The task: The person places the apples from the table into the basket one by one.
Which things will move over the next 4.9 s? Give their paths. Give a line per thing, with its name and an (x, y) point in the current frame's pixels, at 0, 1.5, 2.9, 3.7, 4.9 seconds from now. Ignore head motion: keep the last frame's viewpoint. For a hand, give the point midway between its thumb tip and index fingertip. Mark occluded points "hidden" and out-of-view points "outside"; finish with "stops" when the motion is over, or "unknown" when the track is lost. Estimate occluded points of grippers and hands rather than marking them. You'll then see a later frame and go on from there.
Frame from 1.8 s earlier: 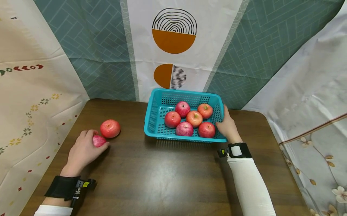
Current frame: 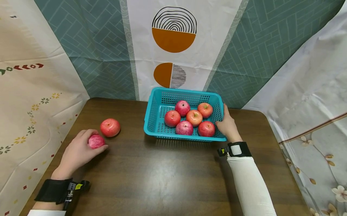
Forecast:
pinkish-red streaked apple: (95, 142) (161, 123) (164, 125) stops
left hand: (101, 141) (168, 123) (170, 129) (171, 131) (173, 128)

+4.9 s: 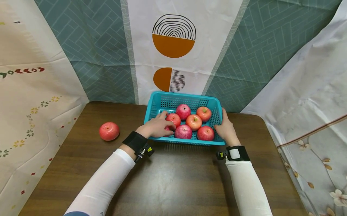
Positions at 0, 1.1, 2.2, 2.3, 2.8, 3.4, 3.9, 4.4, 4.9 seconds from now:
left hand: (172, 132) (172, 129) (166, 120) (161, 117) (125, 117) (117, 127) (118, 131) stops

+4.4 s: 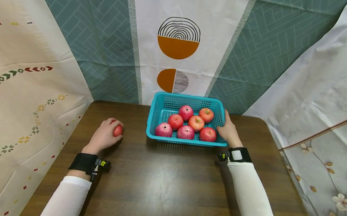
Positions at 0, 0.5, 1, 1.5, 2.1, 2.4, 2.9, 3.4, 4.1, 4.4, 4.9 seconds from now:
orange-red apple: (114, 130) (114, 130) (115, 130) (116, 130) (120, 126) (124, 121) (139, 109) (158, 104) (165, 106) (166, 107) (168, 108)
left hand: (120, 132) (121, 131) (120, 131) (122, 131) (125, 126) (129, 120) (144, 108) (162, 104) (169, 110) stops

